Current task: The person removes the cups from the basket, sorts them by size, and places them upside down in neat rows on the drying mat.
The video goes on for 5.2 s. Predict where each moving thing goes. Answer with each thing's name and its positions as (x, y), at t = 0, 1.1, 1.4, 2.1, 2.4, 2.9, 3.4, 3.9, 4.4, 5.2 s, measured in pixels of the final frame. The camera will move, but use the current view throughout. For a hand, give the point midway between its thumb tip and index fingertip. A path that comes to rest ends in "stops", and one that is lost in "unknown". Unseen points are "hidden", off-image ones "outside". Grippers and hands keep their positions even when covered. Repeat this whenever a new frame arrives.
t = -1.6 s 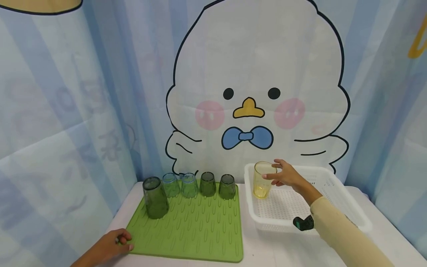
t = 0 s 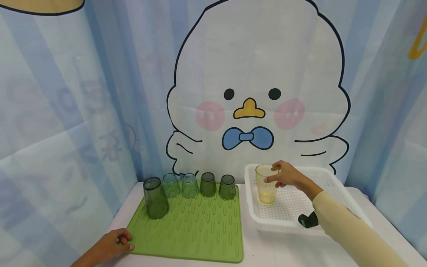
tall yellow translucent cup: (267, 185) (270, 186) (261, 198) (234, 235) (229, 238) (226, 239) (221, 232) (221, 230) (230, 228) (230, 225)
left hand: (136, 241) (173, 224) (192, 221) (223, 227) (226, 230) (225, 230) (221, 221) (212, 219) (209, 221) (211, 227)
right hand: (268, 172) (274, 175) (265, 188) (237, 228) (233, 232) (230, 233) (224, 249) (235, 245) (247, 228) (246, 212)

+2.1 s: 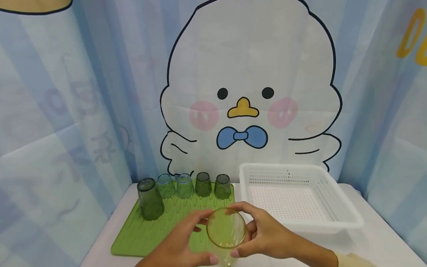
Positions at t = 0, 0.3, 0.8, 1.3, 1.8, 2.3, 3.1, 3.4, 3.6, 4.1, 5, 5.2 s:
tall yellow translucent cup: (226, 235) (222, 238) (219, 239) (214, 232) (214, 230) (223, 228) (222, 225) (219, 223) (214, 224) (212, 222) (207, 212) (202, 206)
left hand: (216, 227) (220, 229) (219, 230) (214, 221) (206, 219) (202, 221) (205, 227) (204, 227) (202, 228) (174, 236) (133, 239) (134, 239)
right hand: (231, 227) (227, 232) (224, 233) (218, 249) (229, 244) (241, 228) (239, 211) (232, 207) (226, 207) (221, 206) (209, 195) (203, 191)

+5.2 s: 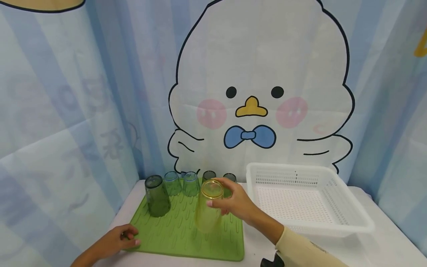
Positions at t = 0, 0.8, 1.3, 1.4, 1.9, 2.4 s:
tall yellow translucent cup: (209, 205) (197, 195) (188, 196) stops
right hand: (210, 190) (196, 179) (189, 181) (188, 181) (188, 182) (202, 185)

